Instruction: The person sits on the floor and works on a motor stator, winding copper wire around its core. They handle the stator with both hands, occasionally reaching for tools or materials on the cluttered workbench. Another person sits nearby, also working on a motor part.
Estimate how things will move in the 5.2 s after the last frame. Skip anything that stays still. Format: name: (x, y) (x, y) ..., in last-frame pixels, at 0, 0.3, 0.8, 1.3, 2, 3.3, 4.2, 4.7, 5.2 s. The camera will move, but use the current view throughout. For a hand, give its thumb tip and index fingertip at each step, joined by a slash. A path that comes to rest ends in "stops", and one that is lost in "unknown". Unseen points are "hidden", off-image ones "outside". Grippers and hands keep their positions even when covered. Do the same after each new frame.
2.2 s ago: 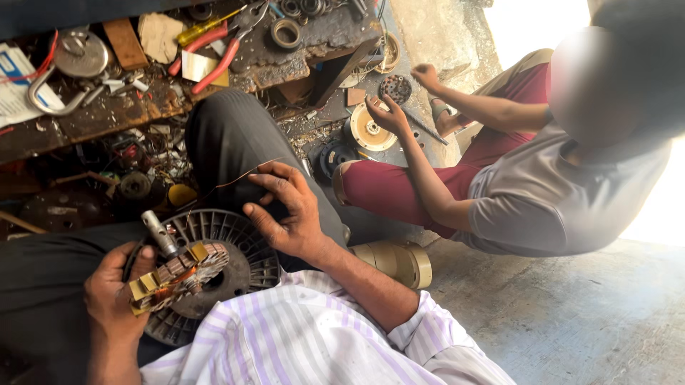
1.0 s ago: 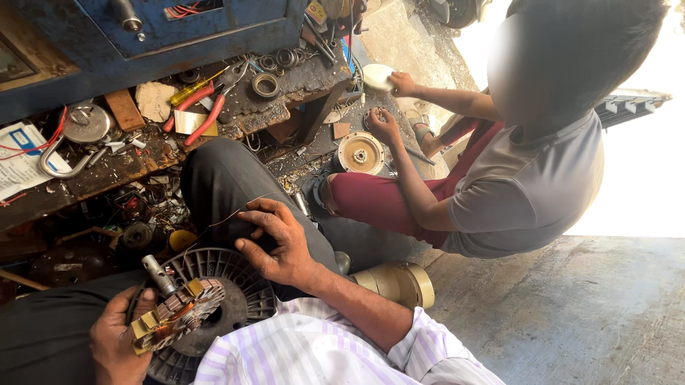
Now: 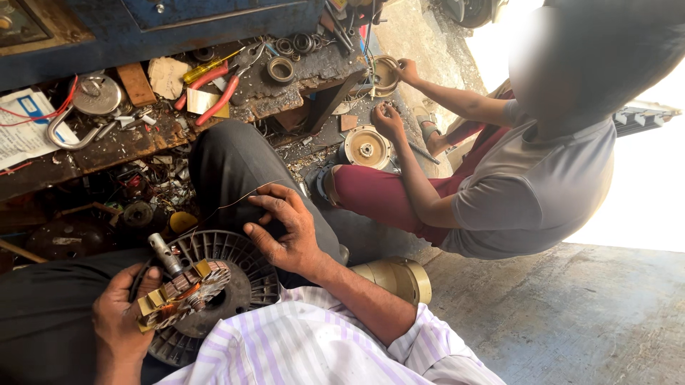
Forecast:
motor stator with metal shaft: (183, 293) (193, 297) (186, 298) (161, 301) (192, 281) (189, 305) stops
left hand: (155, 273)/(160, 270) (162, 276)/(163, 273) (161, 272)/(163, 270) (146, 267)/(154, 268) (155, 268)/(153, 265) (152, 196)/(146, 201) (184, 166)/(178, 168) (162, 172)/(158, 172) (71, 242)/(73, 238)
right hand: (247, 228)/(251, 199) (249, 230)/(254, 199) (406, 149)/(398, 147) (313, 238)/(311, 234) (323, 244)/(317, 242) (271, 161)/(278, 144) (247, 174)/(269, 154) (250, 160)/(269, 137) (238, 168)/(249, 143)

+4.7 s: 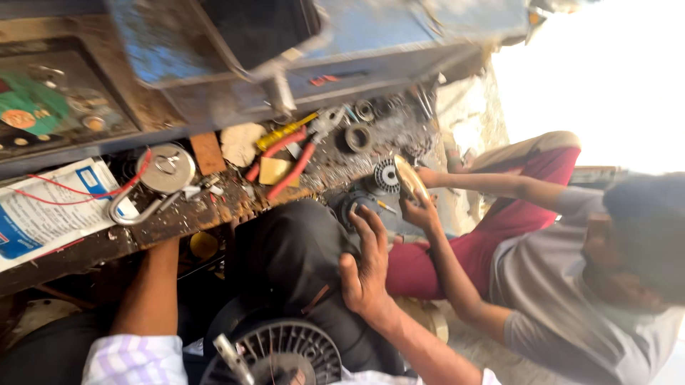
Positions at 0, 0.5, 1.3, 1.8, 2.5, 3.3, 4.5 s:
flat slotted metal tool: hidden (140, 291) (509, 292) (427, 247) (420, 238) (476, 244) hidden
left hand: (189, 190)/(184, 188) (113, 312)/(114, 305) outside outside (209, 373)/(184, 348) outside (405, 73)/(414, 47)
right hand: (345, 256)/(356, 213) (356, 295)/(369, 264) (547, 294)/(530, 290) (445, 242)/(439, 247) (444, 234)/(440, 242) (467, 235)/(470, 241) (515, 14)/outside

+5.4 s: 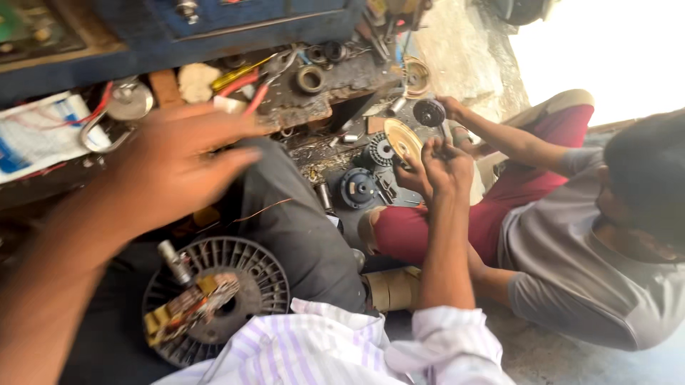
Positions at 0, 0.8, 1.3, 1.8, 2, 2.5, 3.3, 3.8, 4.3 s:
thin copper wire: (262, 210) (262, 210) (262, 210) (262, 210) (262, 210) hidden hidden (244, 220) (239, 222)
left hand: (246, 166)/(248, 130) (41, 320)/(51, 315) (40, 318)/(50, 314) (57, 320)/(69, 306) (61, 318)/(70, 302) (55, 301)/(56, 285) (133, 286)/(131, 269) (155, 277)/(156, 264) (188, 260)/(185, 252)
right hand: (453, 138)/(446, 137) (439, 111)/(427, 116) (427, 101)/(422, 110) (352, 149)/(352, 139) (335, 192)/(333, 188) (319, 184)/(323, 169) (254, 202)/(260, 191) (245, 204)/(251, 198) (250, 212)/(253, 205)

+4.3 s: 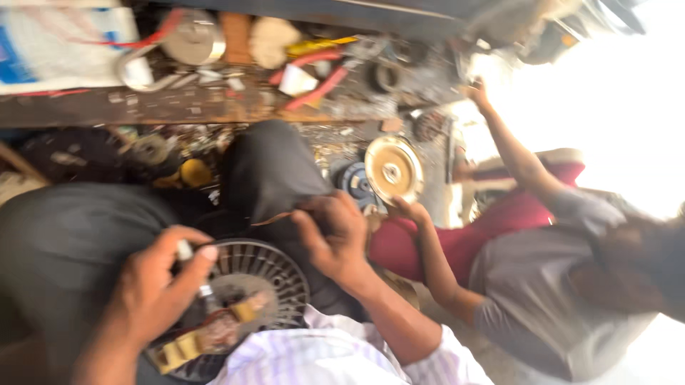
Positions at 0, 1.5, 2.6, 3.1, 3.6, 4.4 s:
motor stator with metal shaft: (212, 332) (233, 322) (243, 317) stops
thin copper wire: (275, 218) (300, 214) (294, 190) (302, 197) (302, 198) (298, 207)
white and blue spouted pouch: (59, 48) (59, 48) (77, 21) outside outside outside
left hand: (210, 252)/(203, 239) (216, 248)/(208, 230) (17, 32)/outside outside outside (154, 27)/(152, 33)
right hand: (298, 214)/(304, 207) (338, 215)/(344, 207) (314, 184)/(319, 178) (320, 192)/(324, 188) (315, 193)/(321, 188) (315, 199)/(323, 197)

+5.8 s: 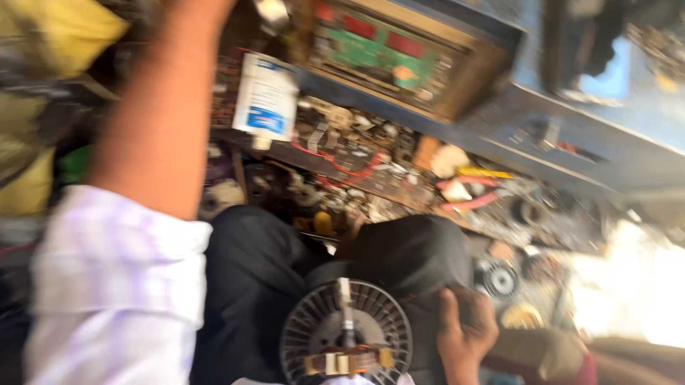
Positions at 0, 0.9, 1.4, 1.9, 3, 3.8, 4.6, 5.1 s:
motor stator with metal shaft: (349, 361) (349, 361) (349, 361) (349, 361) (351, 329) (357, 334) (354, 341) (355, 349)
right hand: (446, 290)/(452, 289) (450, 319)/(460, 317) (456, 321)/(466, 321) (457, 318)/(463, 319) (376, 364)/(385, 353) (406, 329)/(408, 323) (392, 291)/(395, 284) outside

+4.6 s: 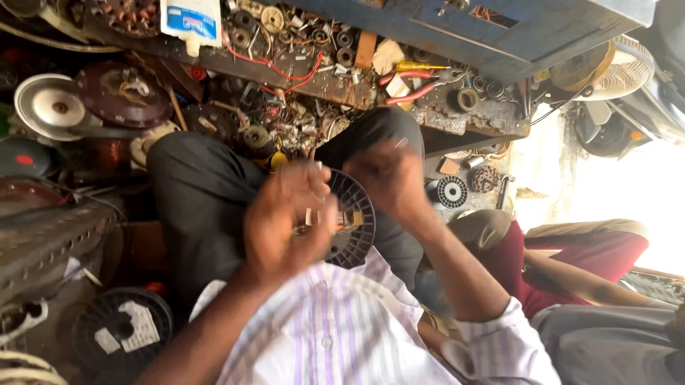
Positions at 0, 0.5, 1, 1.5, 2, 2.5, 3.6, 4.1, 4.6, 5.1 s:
motor stator with metal shaft: (324, 219) (327, 226) (323, 229) (326, 227) (327, 225) (327, 225) (318, 217) (319, 226) (301, 250) (301, 250)
thin copper wire: hidden hidden (383, 211) (370, 198) (357, 186) (345, 173) hidden hidden (371, 218) (371, 218)
blue metal drawer with knob: (482, 16) (482, 16) (482, 16) (482, 16) (482, 16) (482, 16) (482, 16) (482, 16) (540, 27) (589, 106)
left hand: (335, 217)/(333, 212) (325, 210)/(327, 196) (316, 203)/(322, 194) (332, 252)/(330, 242) (323, 252)/(331, 243) (332, 199)/(327, 196) (334, 213)/(334, 206) (326, 254)/(331, 240) (194, 190)/(194, 185) (206, 178)/(216, 166)
right hand: (352, 171)/(354, 165) (363, 233)/(366, 229) (346, 271)/(341, 267) (350, 200)/(356, 192) (409, 259)/(412, 248) (349, 175)/(353, 168) (355, 172)/(352, 161) (364, 227)/(364, 220) (466, 49)/(465, 43) (472, 118)/(457, 117)

